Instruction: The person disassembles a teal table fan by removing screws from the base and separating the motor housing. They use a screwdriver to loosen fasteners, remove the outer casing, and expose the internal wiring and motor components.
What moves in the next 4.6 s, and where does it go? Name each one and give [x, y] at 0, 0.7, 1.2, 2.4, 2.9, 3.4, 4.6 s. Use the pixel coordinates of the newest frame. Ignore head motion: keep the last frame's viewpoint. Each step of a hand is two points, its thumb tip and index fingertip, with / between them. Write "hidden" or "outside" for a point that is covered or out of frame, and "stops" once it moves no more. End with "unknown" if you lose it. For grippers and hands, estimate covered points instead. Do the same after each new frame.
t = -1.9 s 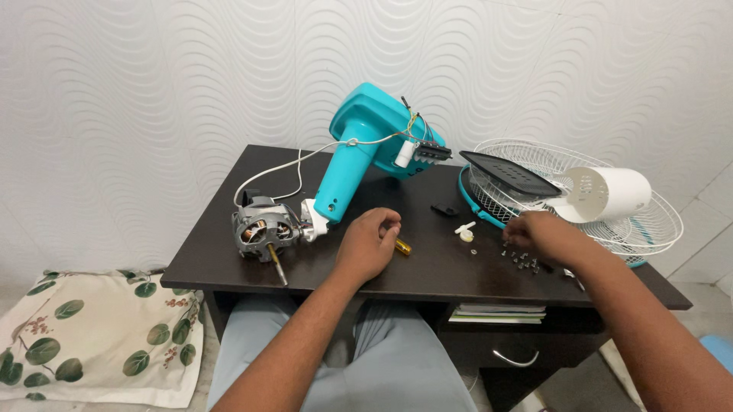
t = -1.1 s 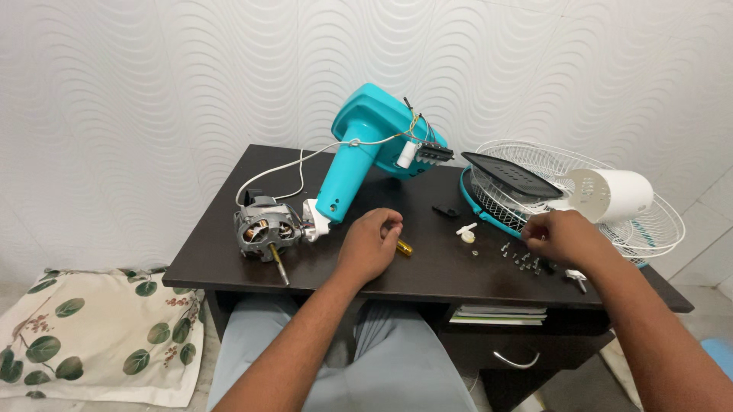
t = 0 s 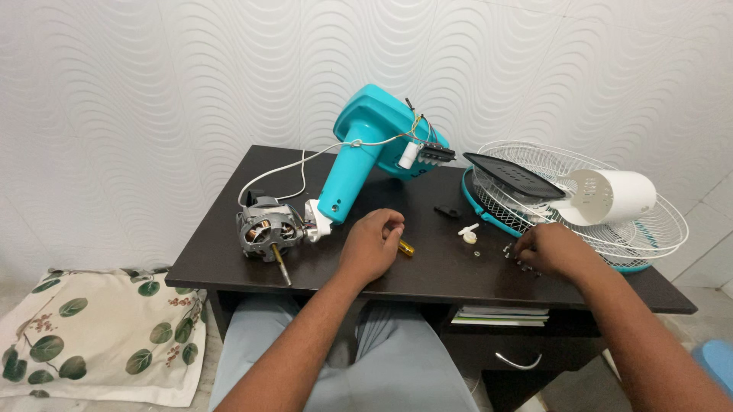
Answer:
yellow-handled screwdriver: [404, 246] [404, 246] [404, 246] [404, 246] [404, 246] [404, 246] [390, 237]
left hand: [399, 231]/[400, 221] [399, 231]/[400, 221] [399, 230]/[400, 221] [399, 230]/[399, 221] [399, 229]/[400, 221] [399, 230]/[400, 221] [373, 222]/[376, 217]
right hand: [525, 256]/[517, 251] [521, 258]/[514, 253] [517, 258]/[514, 252] [518, 254]/[515, 245] [530, 247]/[526, 239] [514, 235]/[523, 230] [394, 245]/[406, 241]

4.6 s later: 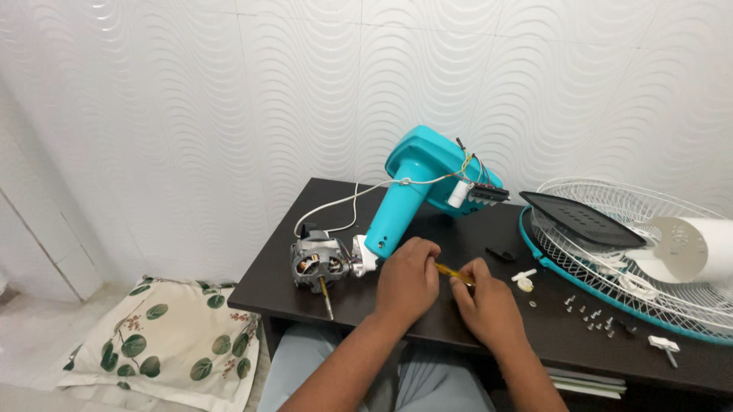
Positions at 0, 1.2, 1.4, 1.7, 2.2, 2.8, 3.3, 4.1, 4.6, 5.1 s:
teal fan stand with attached motor: [415, 183] [420, 181] [415, 178] [432, 181] [435, 187] [433, 187] [436, 186] [434, 184] [436, 186] [449, 195]
yellow-handled screwdriver: [449, 272] [422, 268] [417, 262] [414, 263] [416, 268] [426, 268] [431, 274] [424, 272] stops
left hand: [431, 256]/[435, 251] [401, 240]/[382, 243] [397, 234]/[374, 235] [402, 240]/[382, 235] [402, 248]/[378, 236] [403, 248]/[379, 237] [405, 247]/[381, 241] [404, 247]/[380, 239] [402, 250]/[379, 242] [404, 255]/[390, 239]
right hand: [453, 280]/[466, 277] [430, 273]/[417, 266] [423, 268]/[413, 261] [417, 271]/[407, 263] [421, 266]/[420, 272] [416, 266]/[423, 265] [415, 265]/[422, 266] [414, 273]/[415, 265] [414, 270]/[419, 263] [416, 271]/[425, 267]

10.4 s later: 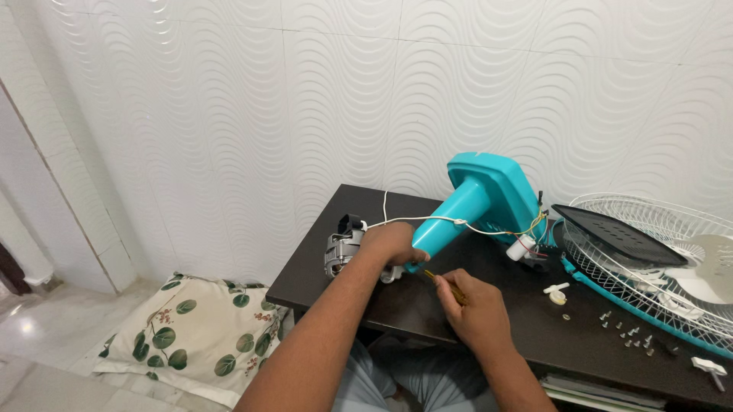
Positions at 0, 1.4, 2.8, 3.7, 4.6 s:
left hand: [426, 263]/[405, 251] [427, 262]/[409, 245] [426, 263]/[410, 243] [426, 262]/[406, 244] [425, 263]/[411, 237]

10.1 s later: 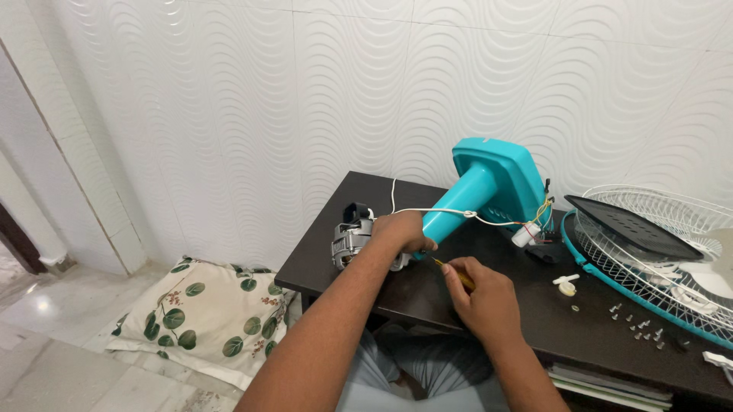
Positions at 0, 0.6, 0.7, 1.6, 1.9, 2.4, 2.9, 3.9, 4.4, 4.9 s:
yellow-handled screwdriver: [456, 272] [454, 273] [456, 273] [460, 274] [456, 270] [438, 270] stops
left hand: [434, 252]/[415, 234] [434, 252]/[414, 234] [435, 252]/[414, 234] [434, 253]/[416, 233] [434, 252]/[417, 232] [442, 245]/[417, 237] [445, 238]/[414, 243] [446, 245]/[415, 241] [448, 246]/[416, 239] [434, 258]/[418, 239]
right hand: [446, 269]/[452, 262] [446, 274]/[451, 266] [445, 273]/[455, 260] [452, 272]/[459, 267] [451, 271]/[459, 263] [422, 262]/[434, 257] [423, 259]/[432, 260] [434, 259]/[442, 268] [444, 252]/[450, 259] [448, 249]/[455, 254]

